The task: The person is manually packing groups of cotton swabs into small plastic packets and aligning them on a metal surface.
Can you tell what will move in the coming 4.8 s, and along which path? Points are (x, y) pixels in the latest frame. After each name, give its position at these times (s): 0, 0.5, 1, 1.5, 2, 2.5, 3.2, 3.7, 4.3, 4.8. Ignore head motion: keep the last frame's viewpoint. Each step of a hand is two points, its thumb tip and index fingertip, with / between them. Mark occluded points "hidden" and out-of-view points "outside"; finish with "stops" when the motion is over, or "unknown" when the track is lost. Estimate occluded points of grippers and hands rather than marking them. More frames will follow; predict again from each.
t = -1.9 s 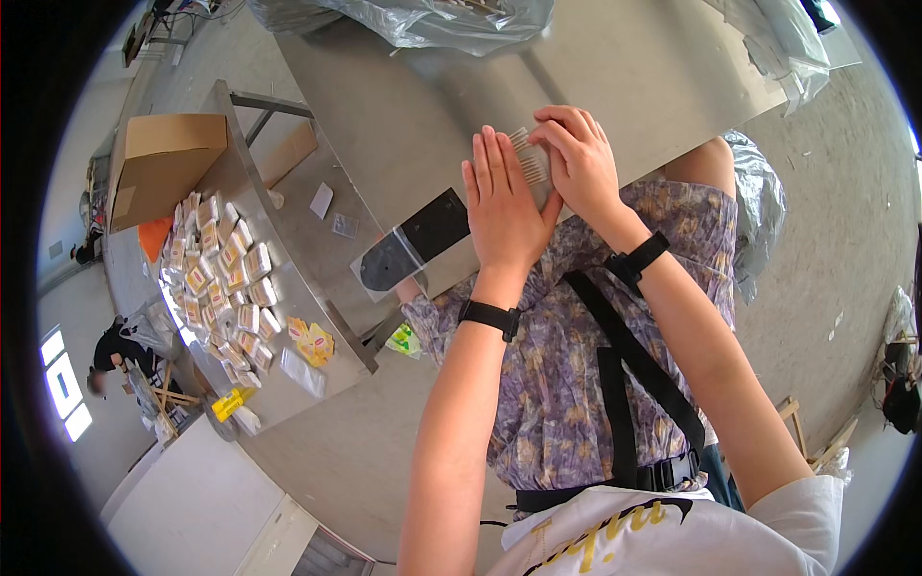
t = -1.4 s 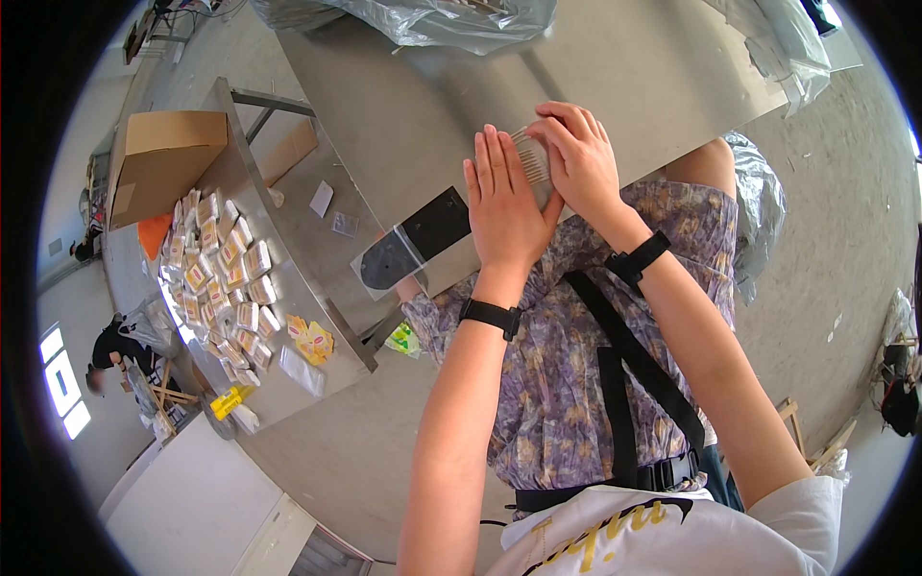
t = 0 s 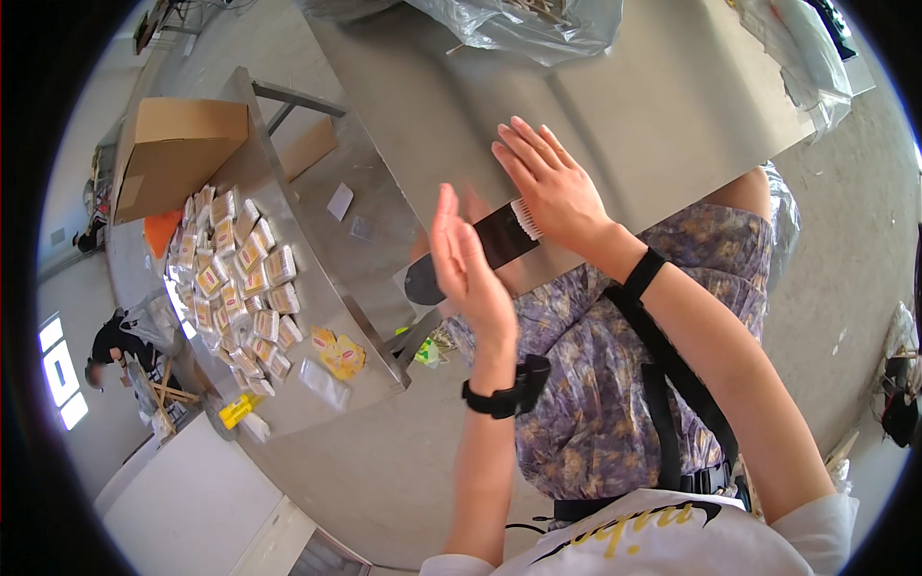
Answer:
bunch of cotton swabs: (533, 216) (529, 219) (500, 235) (472, 253) (445, 273) (444, 267) (444, 267) (444, 267) (457, 261) (458, 261)
small clear plastic packet: (419, 282) (419, 282) (442, 272) (455, 266) (443, 275) (432, 276) (432, 276) (432, 276) (447, 267) (448, 267)
yellow paper label: hidden hidden hidden hidden hidden (332, 332) (300, 340) (498, 262) (492, 242) (491, 243)
left hand: (464, 223)/(448, 190) (535, 256)/(499, 204) (470, 290)/(438, 242) (474, 279)/(451, 238) (471, 282)/(437, 239) (327, 331)/(312, 336) (300, 347)/(296, 347) (486, 285)/(463, 268) (440, 262)/(435, 261) (442, 264)/(436, 260)
right hand: (518, 184)/(501, 145) (518, 186)/(497, 144) (491, 196)/(469, 159) unknown

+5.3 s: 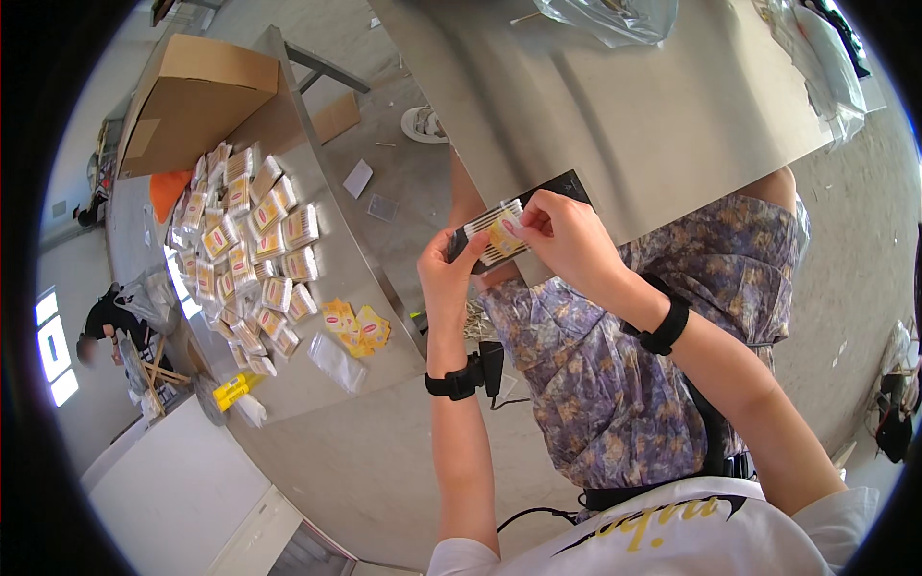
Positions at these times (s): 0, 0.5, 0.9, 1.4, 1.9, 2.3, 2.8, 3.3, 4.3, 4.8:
yellow paper label: (506, 230) (498, 235) (498, 234) (489, 241) stops
bunch of cotton swabs: hidden hidden hidden hidden hidden hidden outside (579, 23) (614, 115) (631, 111)
loose cluster of cotton swabs: hidden hidden hidden hidden hidden hidden hidden (624, 37) (667, 73) (667, 73)
left hand: (481, 234)/(474, 233) (480, 234)/(473, 234) (479, 234)/(473, 235) (463, 241)/(441, 231) (568, 16)/outside outside outside (585, 28)/(584, 16) (620, 133)/(614, 103) (629, 121)/(619, 89)
right hand: (519, 228)/(533, 219) (528, 237)/(534, 230) (538, 196)/(532, 189) (543, 173)/(530, 133) (667, 122)/(656, 104) (672, 125)/(660, 119) (661, 124)/(657, 123) (662, 123)/(659, 120) (677, 138)/(673, 131) (664, 145)/(666, 132)

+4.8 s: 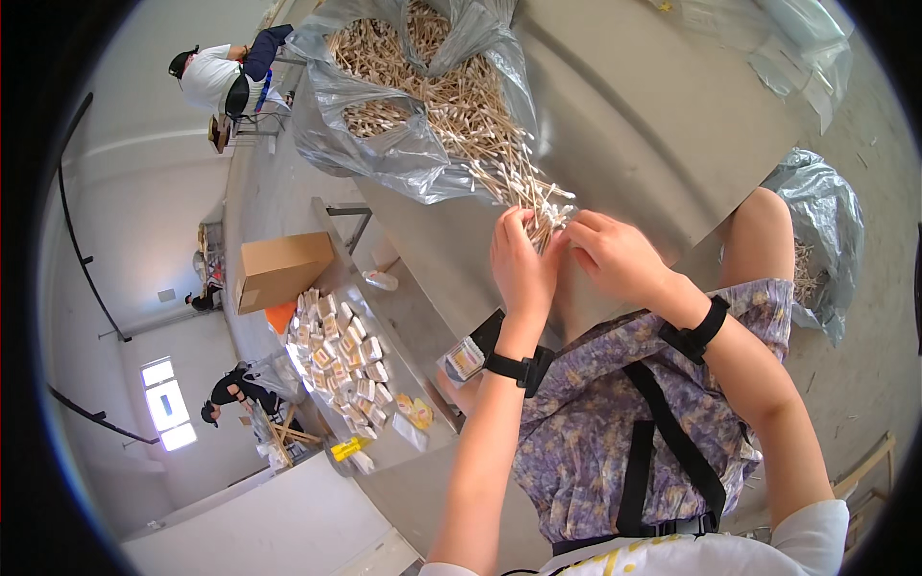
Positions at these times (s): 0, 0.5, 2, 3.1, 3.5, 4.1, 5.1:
bunch of cotton swabs: (540, 233) (548, 277) (551, 241) (552, 248) stops
loose cluster of cotton swabs: (536, 194) (551, 195) (595, 146) stops
left hand: (553, 234)/(527, 215) (556, 273)/(548, 259) (572, 245)/(525, 213) (636, 232)/(615, 194) (614, 281)/(608, 257) (547, 244)/(523, 216) (522, 198)/(516, 185)
right hand: (575, 255)/(571, 243) (563, 266)/(536, 245) (597, 207)/(582, 185) (579, 226)/(575, 213) (594, 219)/(585, 205) (597, 214)/(584, 204) (590, 217)/(580, 211)

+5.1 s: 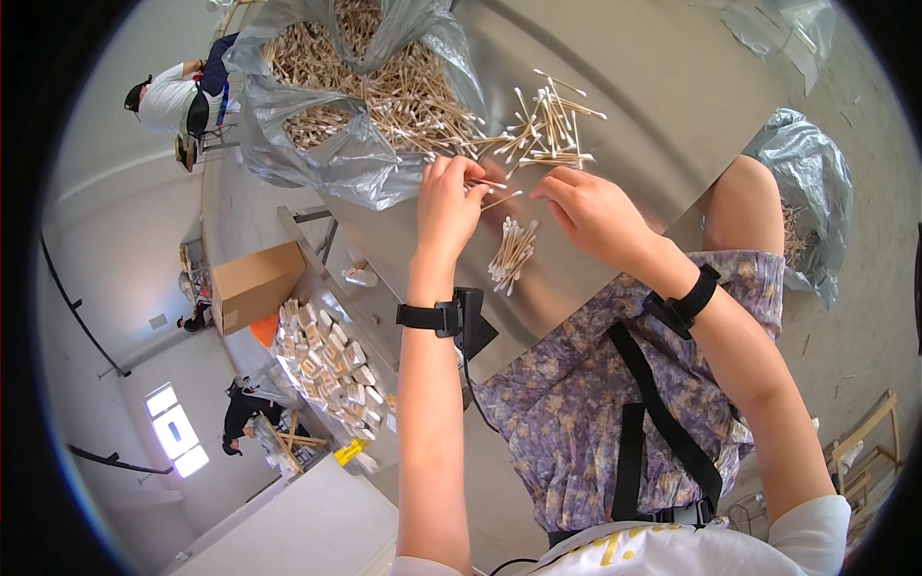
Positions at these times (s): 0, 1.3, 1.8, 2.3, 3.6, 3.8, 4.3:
bunch of cotton swabs: (511, 255) (511, 255) (511, 255) (498, 220) (501, 266) (511, 261) (502, 248)
left hand: (481, 187)/(473, 174) (500, 165)/(493, 150) (583, 269)/(558, 233) (544, 227)/(471, 207) (487, 251)/(479, 246) (487, 249)/(479, 246) (472, 246)/(465, 248)
right hand: (554, 202)/(543, 196) (540, 211)/(537, 198) (559, 198)/(546, 191) (554, 209)/(542, 202) (539, 272)/(532, 263) (535, 320)/(523, 311) (543, 282)/(514, 268)

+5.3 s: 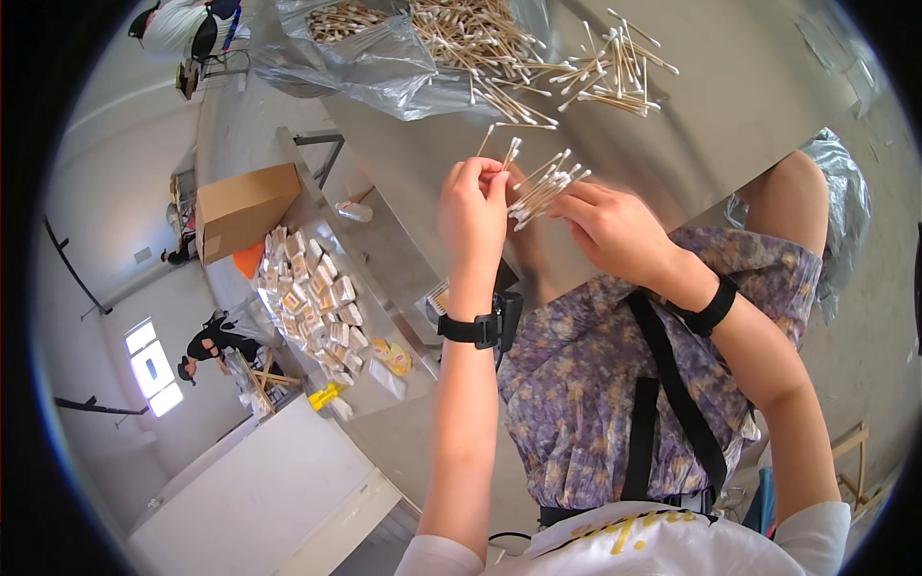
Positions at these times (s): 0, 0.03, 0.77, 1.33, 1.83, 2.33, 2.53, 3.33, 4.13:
bunch of cotton swabs: (545, 189) (543, 189) (578, 218) (563, 208) (566, 211) (555, 219) (547, 225) (549, 220) (556, 229)
a few cotton swabs: (506, 157) (501, 156) (487, 160) stops
left hand: (504, 175)/(496, 171) (498, 173)/(489, 167) (645, 236)/(569, 189) (640, 215)/(553, 175) (625, 221)/(553, 173) (478, 262)/(462, 234) (485, 251)/(470, 220) (484, 245)/(473, 211) (491, 242)/(483, 200)
right hand: (577, 227)/(552, 207) (576, 227)/(551, 207) (618, 165)/(601, 165) (614, 161)/(601, 161) (601, 167)/(588, 163) (582, 157)/(577, 131) (551, 176)/(544, 143) (571, 170)/(549, 144) (579, 178)/(555, 152)

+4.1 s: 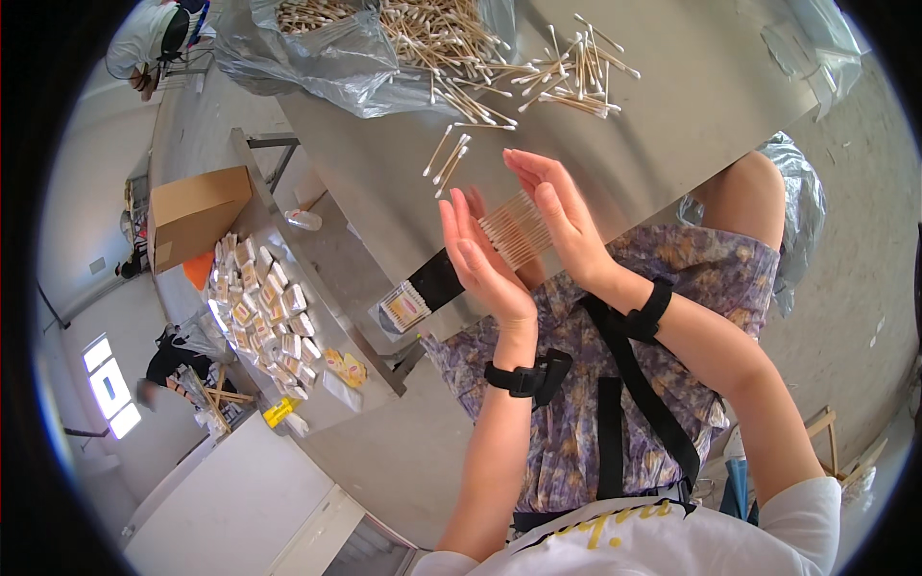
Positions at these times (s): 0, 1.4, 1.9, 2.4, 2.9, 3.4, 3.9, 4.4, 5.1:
bunch of cotton swabs: (516, 230) (512, 211) (511, 216) (516, 216) (512, 212) (499, 203) (501, 204) (504, 205) (519, 202)
left hand: (450, 244)/(441, 203) (543, 226)/(481, 186) (546, 231)/(487, 189) (554, 231)/(494, 188) (542, 226)/(484, 184) (514, 213)/(472, 176) unknown
right hand: (541, 179)/(516, 155) (675, 61)/(670, 38) (707, 5)/outside outside (789, 137)/(803, 100) (630, 347)/(635, 334) (633, 313)/(634, 282) (663, 394)/(670, 381) (573, 208)/(551, 191)

